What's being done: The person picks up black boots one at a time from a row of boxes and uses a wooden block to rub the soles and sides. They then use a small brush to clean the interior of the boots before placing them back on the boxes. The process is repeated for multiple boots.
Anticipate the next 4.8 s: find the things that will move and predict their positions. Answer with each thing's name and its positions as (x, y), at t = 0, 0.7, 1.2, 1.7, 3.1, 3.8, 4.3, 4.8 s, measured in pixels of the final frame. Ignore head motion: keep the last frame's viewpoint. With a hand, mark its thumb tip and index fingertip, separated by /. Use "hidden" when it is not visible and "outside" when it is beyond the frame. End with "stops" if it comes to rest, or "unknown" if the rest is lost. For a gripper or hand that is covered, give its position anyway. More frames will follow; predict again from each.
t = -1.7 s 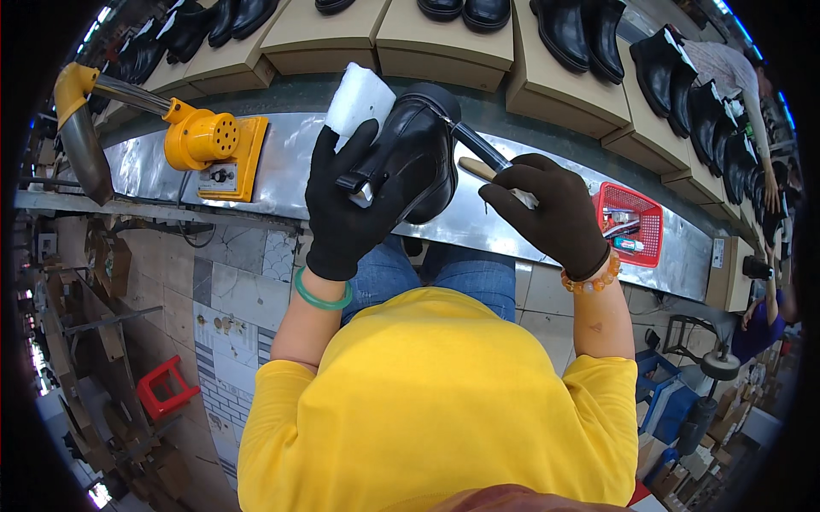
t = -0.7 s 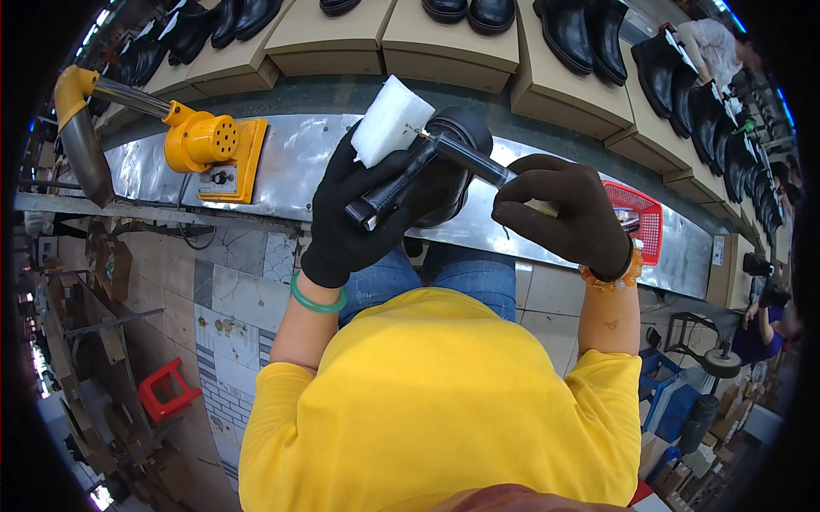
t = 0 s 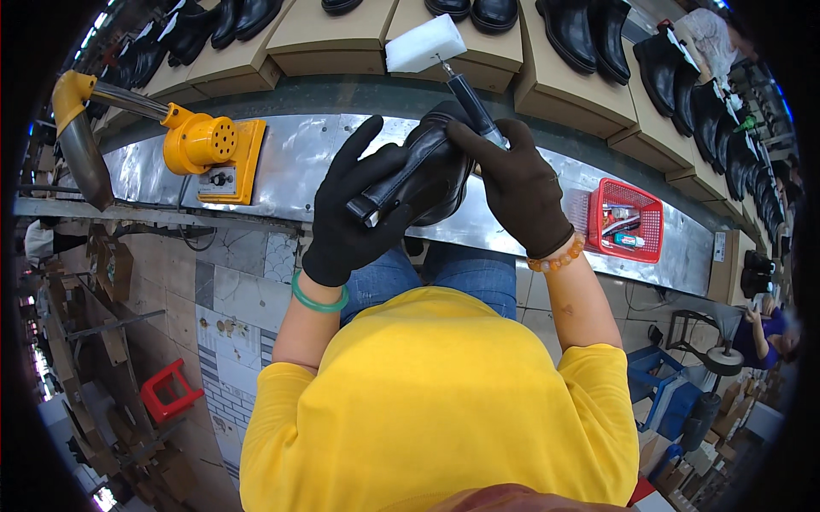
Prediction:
black ankle boot: (423, 170) (413, 166) (411, 173) (394, 169) (503, 204) (497, 197) (511, 188) (485, 193)
white sponge block: (424, 45) (478, 36) (453, 27) (589, 96) (649, 207) stops
syringe with black liquid: (475, 110) (501, 111) (477, 86) (590, 149) (617, 219) stops
left hand: (407, 207)/(402, 150) (397, 210)/(385, 149) (392, 215)/(386, 159) (368, 206)/(356, 147) (439, 232)/(422, 179) (444, 190)/(421, 131) (431, 124)/(441, 101) (407, 143)/(407, 140)
right hand: (487, 160)/(457, 128) (478, 157)/(488, 137) (449, 142)/(470, 114) (554, 175)/(573, 164) (578, 159)/(535, 144) (539, 198)/(519, 184) (528, 212)/(499, 209) (548, 203)/(516, 194)

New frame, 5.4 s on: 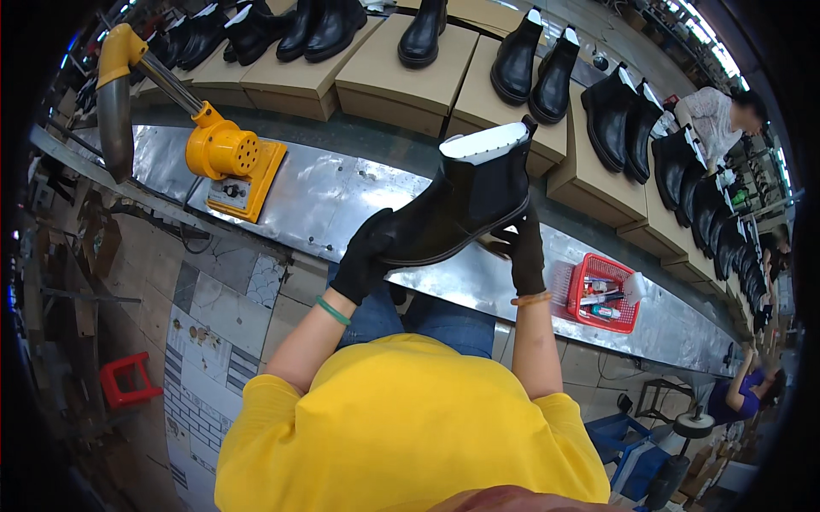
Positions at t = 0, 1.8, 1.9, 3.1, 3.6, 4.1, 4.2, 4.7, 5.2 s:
black ankle boot: (459, 202) (468, 47) stops
left hand: (384, 238)/(390, 212) (411, 174)/(397, 157) (412, 174)/(398, 158) (405, 176)/(395, 165) (405, 177)/(396, 166) (401, 177)/(392, 163) stops
right hand: (526, 219)/(511, 203) (493, 269)/(526, 258) (494, 268)/(527, 258) (498, 261)/(524, 251) unknown

